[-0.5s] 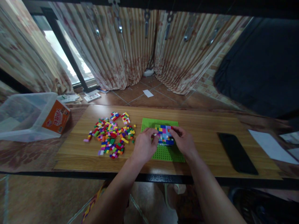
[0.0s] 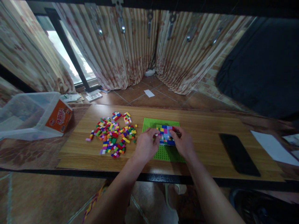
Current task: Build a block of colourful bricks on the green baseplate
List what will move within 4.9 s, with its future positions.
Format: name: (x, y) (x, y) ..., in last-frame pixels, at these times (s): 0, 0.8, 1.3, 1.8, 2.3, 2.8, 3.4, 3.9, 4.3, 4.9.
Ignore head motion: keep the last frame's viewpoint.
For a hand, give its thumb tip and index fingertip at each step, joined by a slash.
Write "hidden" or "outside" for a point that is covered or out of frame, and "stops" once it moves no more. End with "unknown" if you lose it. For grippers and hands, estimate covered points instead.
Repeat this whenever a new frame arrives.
small orange brick: hidden hidden hidden hidden (149, 132) (160, 134) (180, 131) (170, 135) stops
small lime green brick: hidden hidden hidden hidden (146, 132) (158, 134) (152, 132) (153, 133) stops
left hand: (159, 136)/(161, 135) (119, 131)/(124, 126) (125, 138)/(130, 137) (130, 139)/(132, 137) (148, 135)/(146, 133) (163, 138)/(159, 135) (153, 135)/(155, 133) stops
right hand: (170, 130)/(171, 128) (181, 126)/(176, 128) (179, 127)/(174, 129) unknown

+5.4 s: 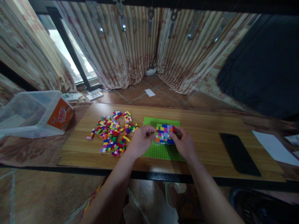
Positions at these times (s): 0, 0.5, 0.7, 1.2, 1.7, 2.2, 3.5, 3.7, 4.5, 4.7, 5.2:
small amber brick: hidden hidden hidden (134, 141) (134, 141) (176, 135) (173, 137) (171, 137) stops
left hand: (154, 136)/(157, 134) (159, 138)/(161, 138) (153, 133)/(154, 131) (127, 120)/(127, 117) (127, 122)/(127, 119) (132, 123)/(133, 119) (136, 124)/(137, 120) (136, 124)/(137, 120) (136, 124)/(137, 121) (136, 124)/(137, 120) (130, 123)/(131, 119)
right hand: (169, 132)/(171, 128) (176, 131)/(172, 129) (164, 137)/(161, 137) (141, 144)/(138, 142) (138, 140)/(135, 142) (176, 136)/(174, 134) (174, 137)/(174, 133) (176, 134)/(176, 132) (172, 133)/(172, 132) (172, 133)/(172, 132) (145, 141)/(140, 139)

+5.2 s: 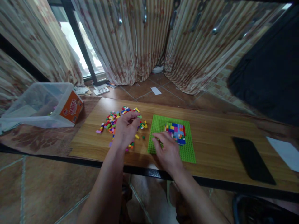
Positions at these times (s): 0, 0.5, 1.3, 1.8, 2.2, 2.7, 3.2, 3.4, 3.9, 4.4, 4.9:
small dark green brick: (143, 138) (141, 138) (188, 137) (185, 137) (184, 136) (184, 136) (183, 137) (183, 137) (183, 136) (183, 137) hidden
left hand: (142, 119)/(142, 116) (138, 119)/(138, 115) (146, 123)/(148, 119) (163, 136)/(167, 135) (166, 135)/(172, 134) (168, 133)/(170, 130) (169, 131)/(169, 130) (170, 130)/(169, 129) (170, 130)/(168, 129) (168, 127)/(168, 130) (127, 129)/(131, 130)
right hand: (156, 138)/(151, 136) (143, 139)/(140, 140) (189, 135)/(188, 136) (185, 136)/(185, 137) (185, 135)/(184, 136) (183, 135)/(184, 135) (183, 136)/(184, 135) (182, 137)/(184, 135) (183, 135)/(182, 135) stops

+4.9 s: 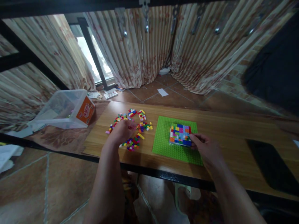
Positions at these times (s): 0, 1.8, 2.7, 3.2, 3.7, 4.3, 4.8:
small purple brick: hidden (134, 118) (168, 134) (191, 126) (172, 129) stops
small magenta brick: hidden hidden (166, 133) (160, 132) (167, 139) (168, 142) (169, 142)
left hand: (133, 130)/(137, 130) (135, 121)/(135, 120) (170, 136)/(169, 133) (163, 133)/(163, 132) (168, 140)/(171, 135) (169, 143)/(174, 134) (170, 143)/(173, 133)

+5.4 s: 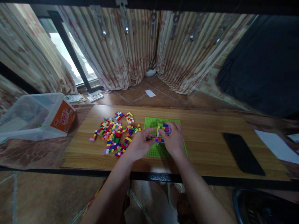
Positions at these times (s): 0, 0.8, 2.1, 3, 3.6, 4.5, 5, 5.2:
small magenta brick: (156, 139) (155, 133) (150, 130) (151, 132) (157, 135) (181, 125) stops
left hand: (157, 141)/(158, 132) (158, 137)/(157, 132) (152, 132)/(151, 131) (153, 135)/(153, 133) (160, 138)/(158, 132) (157, 137)/(163, 137) (163, 134)/(167, 136) (162, 134)/(167, 135)
right hand: (161, 129)/(165, 123) (158, 134)/(156, 136) (159, 132)/(158, 132) (160, 132)/(157, 134) (158, 135)/(157, 137) (182, 124)/(182, 127) stops

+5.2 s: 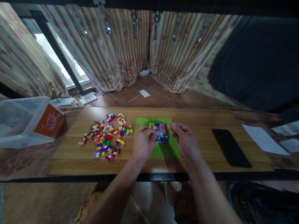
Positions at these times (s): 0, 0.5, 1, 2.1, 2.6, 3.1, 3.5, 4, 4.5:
small magenta brick: (171, 124) (169, 128) (172, 127) (151, 133) (152, 132) hidden hidden hidden hidden
small yellow brick: hidden hidden (127, 131) (127, 131) (127, 131) (127, 131) (131, 130) (136, 128) (145, 131)
left hand: (153, 134)/(158, 135) (153, 134)/(157, 135) (146, 132)/(149, 127) (148, 139)/(153, 134) (148, 139)/(154, 136) (143, 137)/(147, 133) (131, 127)/(130, 128) (138, 132)/(142, 130) (147, 136)/(149, 125)
right hand: (171, 124)/(171, 127) (168, 127)/(168, 129) (171, 126)/(172, 125) (154, 132)/(152, 130) (154, 129)/(156, 125) (153, 130)/(155, 127) (158, 128)/(159, 125) (167, 126)/(166, 123) (167, 126)/(166, 124)

